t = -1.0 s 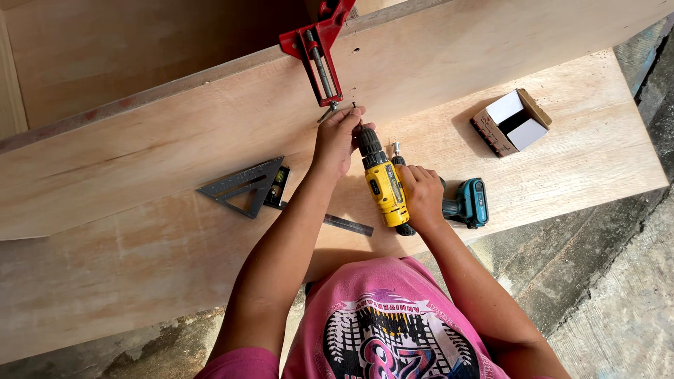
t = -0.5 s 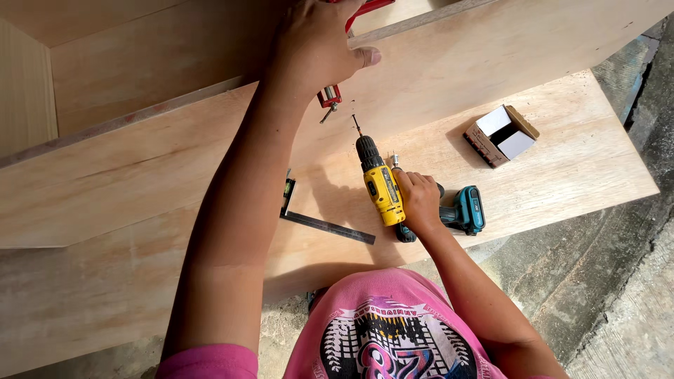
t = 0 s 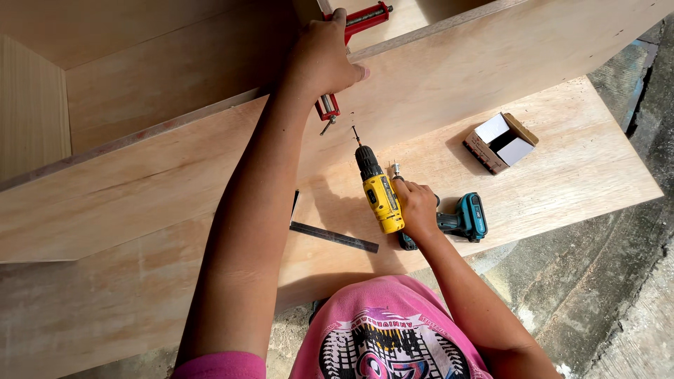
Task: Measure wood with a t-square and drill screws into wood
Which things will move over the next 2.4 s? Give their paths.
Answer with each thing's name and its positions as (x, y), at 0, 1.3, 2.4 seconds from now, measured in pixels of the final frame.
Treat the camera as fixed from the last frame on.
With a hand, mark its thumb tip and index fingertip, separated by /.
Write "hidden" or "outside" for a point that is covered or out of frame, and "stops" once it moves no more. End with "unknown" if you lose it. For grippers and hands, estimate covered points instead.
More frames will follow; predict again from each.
yellow cordless drill: (381, 198) (379, 192) (331, 246)
left hand: (370, 74)/(345, 28) (370, 74)/(345, 21) (310, 96)/(301, 78)
right hand: (390, 197)/(393, 189) (389, 190)/(390, 182) (353, 252)/(336, 224)

